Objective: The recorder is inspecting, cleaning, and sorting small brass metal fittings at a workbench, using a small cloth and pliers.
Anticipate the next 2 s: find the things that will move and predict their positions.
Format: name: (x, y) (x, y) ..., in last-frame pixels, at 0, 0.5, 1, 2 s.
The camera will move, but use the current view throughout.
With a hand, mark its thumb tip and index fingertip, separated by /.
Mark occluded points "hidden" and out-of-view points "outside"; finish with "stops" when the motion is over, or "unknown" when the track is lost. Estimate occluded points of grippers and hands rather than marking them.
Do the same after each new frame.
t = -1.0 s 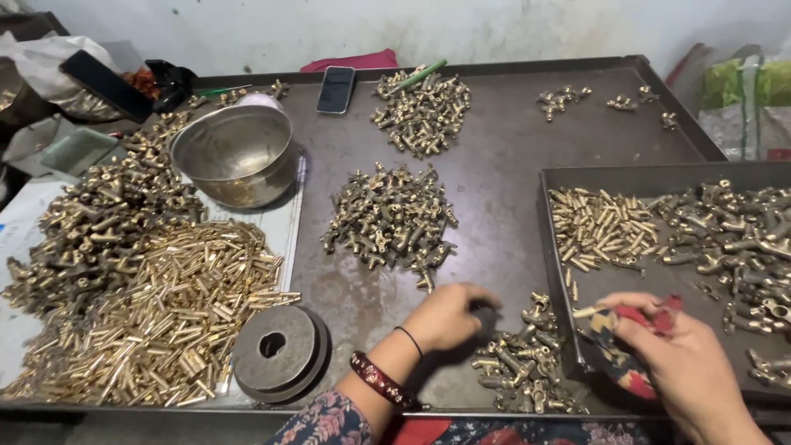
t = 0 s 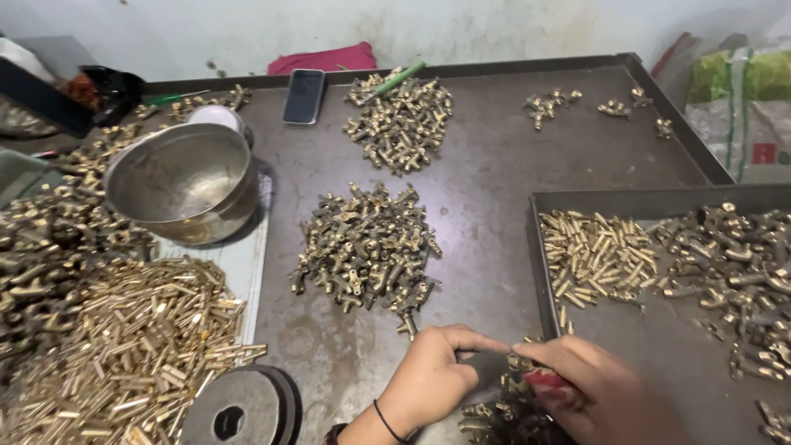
red patterned cloth: (550, 387) (564, 402) (579, 427) (589, 311)
small dark round tool: (487, 367) (473, 366) (486, 364) (510, 360)
left hand: (485, 368)/(504, 353) (469, 363)/(489, 345) (349, 207)/(360, 198) (518, 363)/(535, 340)
right hand: (549, 395)/(525, 351) (556, 416)/(541, 359) (634, 401)/(611, 372) (582, 330)/(577, 307)

